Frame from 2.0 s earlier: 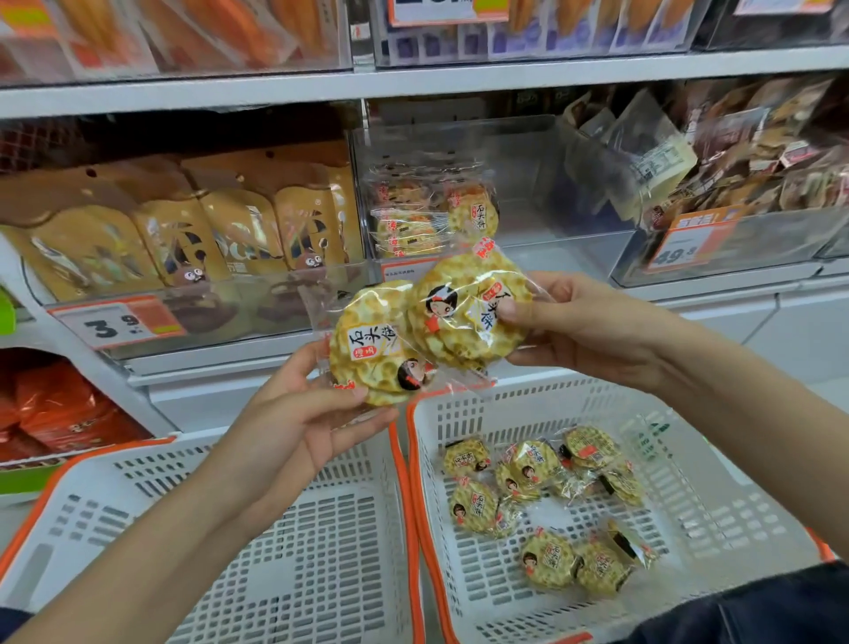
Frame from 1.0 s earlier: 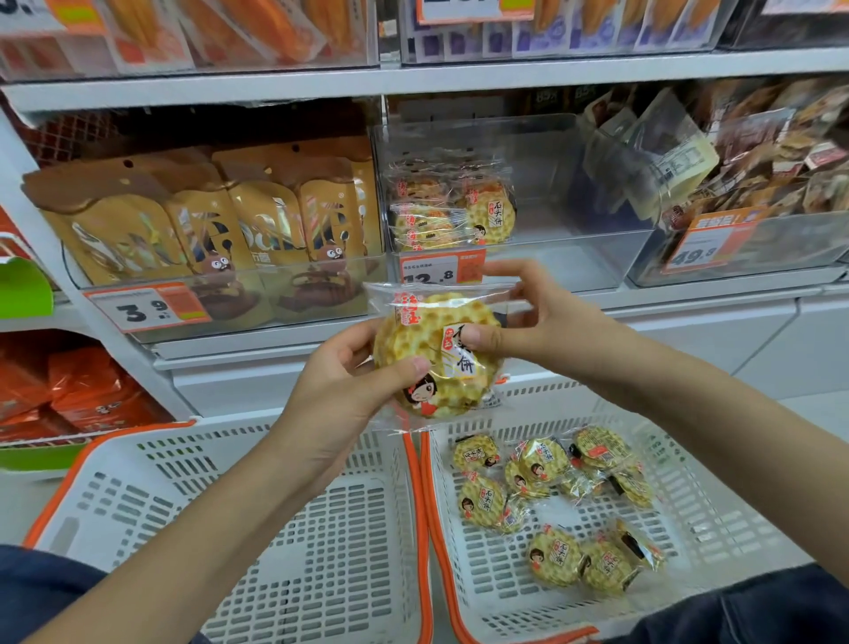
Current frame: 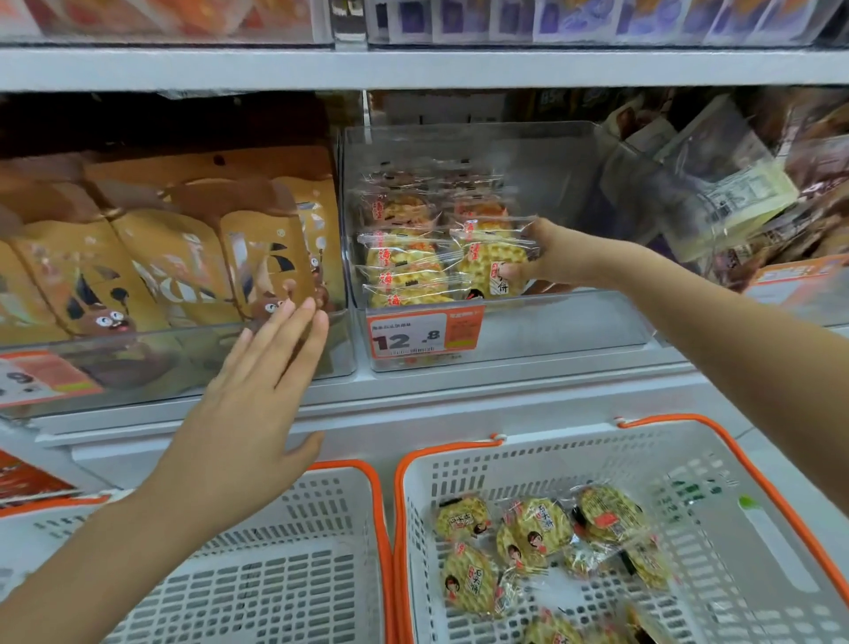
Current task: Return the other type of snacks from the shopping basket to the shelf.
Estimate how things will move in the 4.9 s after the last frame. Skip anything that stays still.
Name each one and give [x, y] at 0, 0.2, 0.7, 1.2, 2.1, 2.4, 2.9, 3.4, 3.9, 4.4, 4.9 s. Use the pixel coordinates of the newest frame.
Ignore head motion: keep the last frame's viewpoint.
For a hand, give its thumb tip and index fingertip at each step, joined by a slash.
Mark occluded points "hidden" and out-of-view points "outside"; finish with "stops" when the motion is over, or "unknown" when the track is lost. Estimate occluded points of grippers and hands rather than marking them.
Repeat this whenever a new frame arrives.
wrapped round yellow cracker: [471, 578] [471, 578] [471, 578] [479, 572] [481, 530] [428, 501] [392, 456] [351, 474] hidden hidden hidden
wrapped round yellow cracker: [539, 526] [539, 526] [539, 526] [539, 526] [523, 594] [542, 528] [541, 398] [431, 476] [438, 475] [591, 223] [518, 302]
left hand: [320, 439]/[320, 315] [324, 430]/[321, 314] [405, 557]/[423, 522] [472, 580]/[463, 574] [492, 540]/[467, 508] [434, 501]/[427, 469] [383, 473]/[389, 418] [415, 513]/[405, 422] [465, 555]/[429, 439] [418, 383]/[379, 311] [417, 366]/[390, 302]
right hand: [489, 276]/[511, 239] [499, 283]/[530, 242] [525, 514]/[508, 479] [502, 581]/[520, 573] [542, 574]/[539, 583] [576, 504]/[575, 491] [578, 406]/[578, 406] [470, 510]/[505, 423] [470, 483]/[517, 417] [599, 212]/[634, 193] [530, 271]/[523, 244]

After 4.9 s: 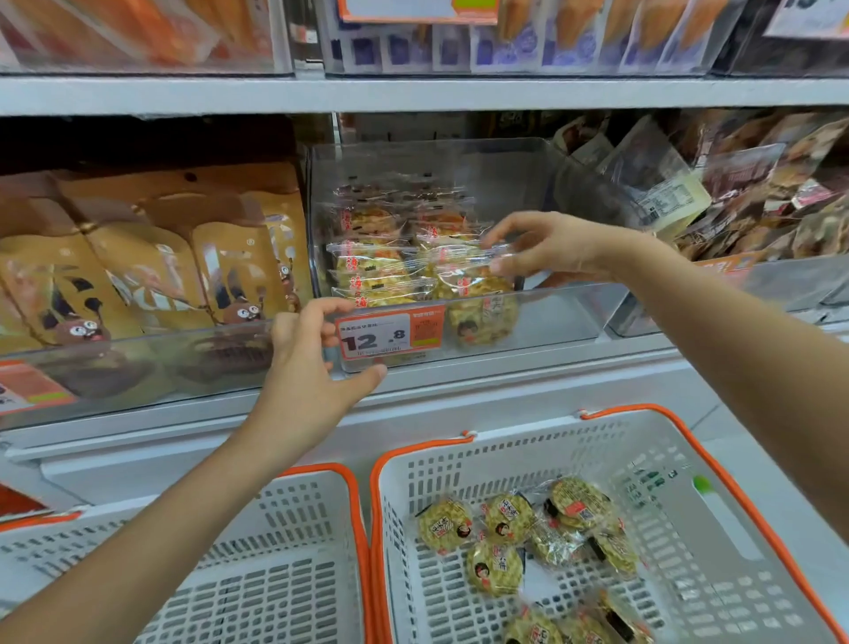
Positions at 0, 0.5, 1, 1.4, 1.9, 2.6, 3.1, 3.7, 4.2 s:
wrapped round yellow cracker: [446, 524] [446, 524] [446, 524] [447, 533] [436, 515] outside outside outside hidden
wrapped round yellow cracker: [508, 518] [508, 518] [508, 518] [497, 525] [544, 474] outside outside outside outside
left hand: [383, 363]/[356, 304] [392, 435]/[394, 413] [431, 530]/[447, 481] [454, 534]/[434, 517] [431, 559]/[435, 514] [316, 601]/[347, 620] [318, 626]/[365, 569] outside/[385, 582] outside/[403, 563]
right hand: [485, 273]/[480, 250] [565, 308]/[571, 317] [546, 537]/[518, 487] [518, 534]/[503, 512] [543, 506]/[545, 461] outside outside/[413, 636] outside outside/[436, 585]

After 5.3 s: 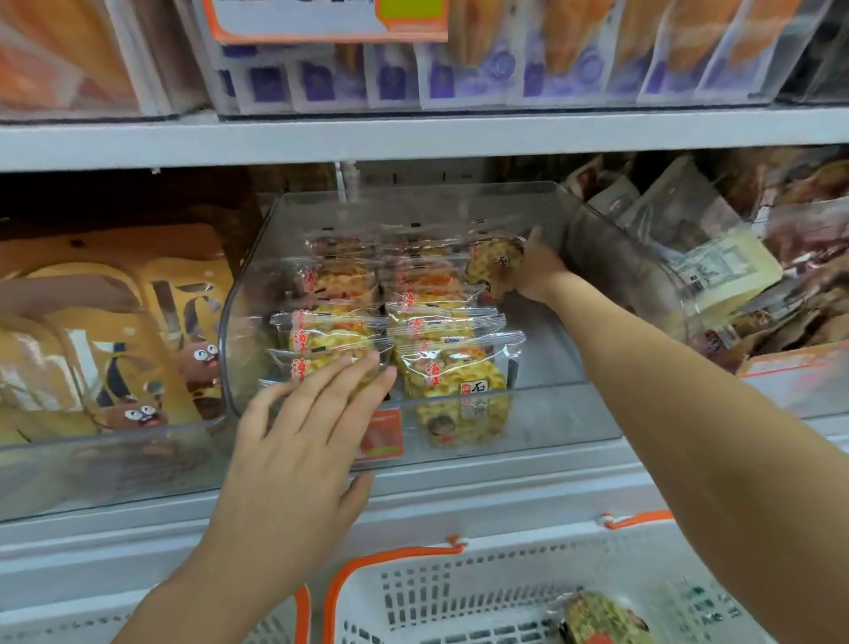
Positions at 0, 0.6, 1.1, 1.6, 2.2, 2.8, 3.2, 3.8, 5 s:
left hand: [368, 485]/[381, 375] [378, 593]/[396, 502] outside outside outside outside outside outside outside
right hand: [496, 267]/[531, 235] [676, 447]/[662, 407] outside outside outside outside outside outside outside

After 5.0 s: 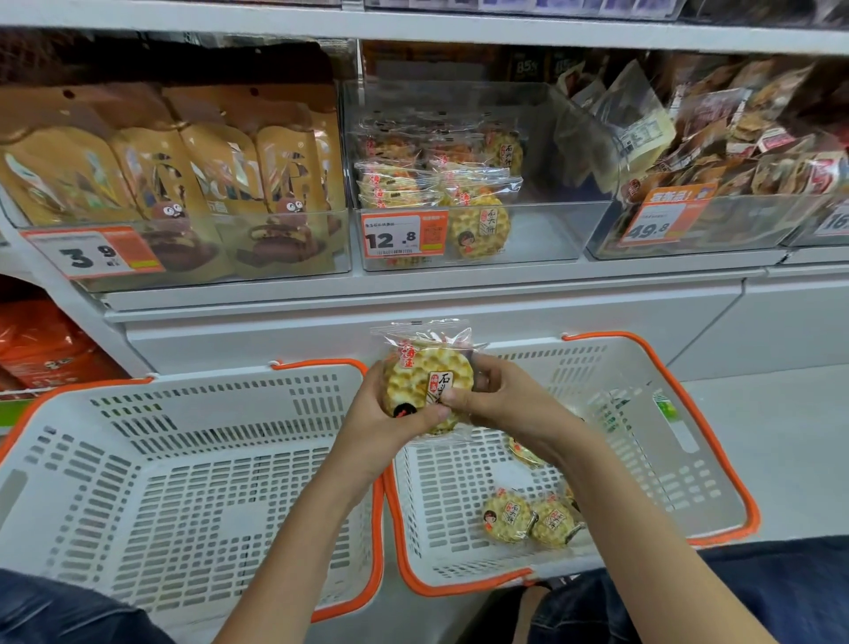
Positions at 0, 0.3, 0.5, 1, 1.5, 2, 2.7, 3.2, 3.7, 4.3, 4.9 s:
wrapped round yellow cracker: [428, 380] [528, 221] [566, 105] [508, 160] [507, 161] [507, 161] [507, 161] [507, 161] [507, 161] [507, 161] hidden
wrapped round yellow cracker: [507, 515] [507, 515] [507, 515] [507, 515] [507, 515] [507, 515] [515, 521] [463, 432] [432, 392] hidden hidden
wrapped round yellow cracker: [587, 505] [587, 505] [587, 505] [587, 505] [587, 505] [587, 505] [568, 461] [551, 422] [476, 397] [474, 366] [528, 158]
left hand: [447, 405]/[417, 357] [425, 301]/[396, 261] [434, 227]/[413, 173] [435, 231]/[420, 191] [413, 240]/[420, 204] [484, 447]/[485, 426] [511, 521]/[502, 518] [460, 435]/[458, 428] [438, 397]/[447, 387] [479, 381]/[461, 341] [433, 268]/[438, 200]
right hand: [438, 398]/[437, 366] [532, 227]/[536, 218] [563, 101]/[588, 94] [508, 166]/[516, 154] [548, 151]/[545, 136] [566, 438]/[580, 423] [562, 494]/[585, 466] [558, 418]/[548, 422] [495, 366]/[491, 379] [473, 374]/[489, 336] [515, 170]/[550, 140]

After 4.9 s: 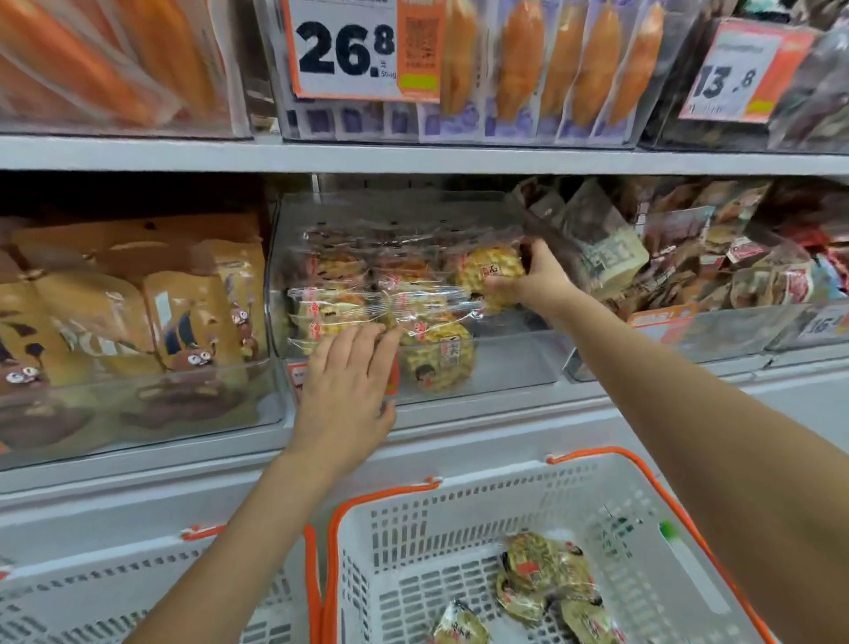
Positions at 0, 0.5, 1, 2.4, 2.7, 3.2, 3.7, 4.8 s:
wrapped round yellow cracker: [491, 275] [478, 292] [487, 313] [487, 313] [487, 313] [487, 313] [487, 313] hidden
wrapped round yellow cracker: [459, 625] [459, 625] [459, 625] [418, 612] outside outside outside [497, 321]
wrapped round yellow cracker: [531, 559] [531, 559] [531, 559] [506, 545] [472, 624] hidden hidden hidden
left hand: [387, 408]/[389, 330] [386, 402]/[389, 332] [375, 421]/[390, 381] [405, 584]/[394, 573] outside outside outside [376, 404]/[380, 328]
right hand: [478, 286]/[512, 249] [484, 292]/[502, 265] [573, 302]/[562, 289] [514, 536]/[524, 538] [480, 608]/[485, 561] outside outside/[386, 637] [495, 327]/[544, 278]

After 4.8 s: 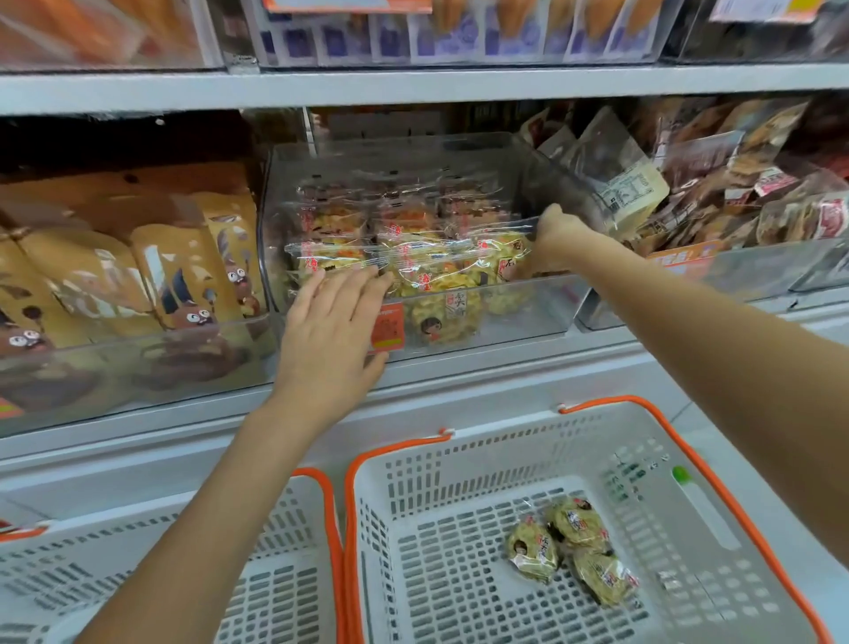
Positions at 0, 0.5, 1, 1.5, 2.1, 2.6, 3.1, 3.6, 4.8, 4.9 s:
wrapped round yellow cracker: [532, 548] [532, 548] [533, 543] [517, 515] [347, 478] [304, 561] hidden hidden hidden hidden
wrapped round yellow cracker: [578, 524] [578, 524] [573, 519] [579, 495] [468, 428] [447, 558] [378, 596] [370, 521] [518, 257] [517, 277]
left hand: [382, 357]/[382, 280] [426, 454]/[448, 441] [533, 552]/[503, 526] [518, 514]/[503, 502] [331, 486]/[347, 450] [276, 589]/[312, 511] outside/[368, 542] [372, 599]/[344, 478] [373, 375]/[363, 293] [375, 375]/[365, 292]
right hand: [503, 276]/[554, 223] [596, 423]/[591, 402] [571, 534]/[593, 512] [578, 505]/[580, 485] [503, 434]/[499, 376] [415, 491]/[398, 443] [342, 490]/[377, 467] [381, 530]/[388, 430] [520, 266]/[506, 222] [528, 281]/[508, 239]

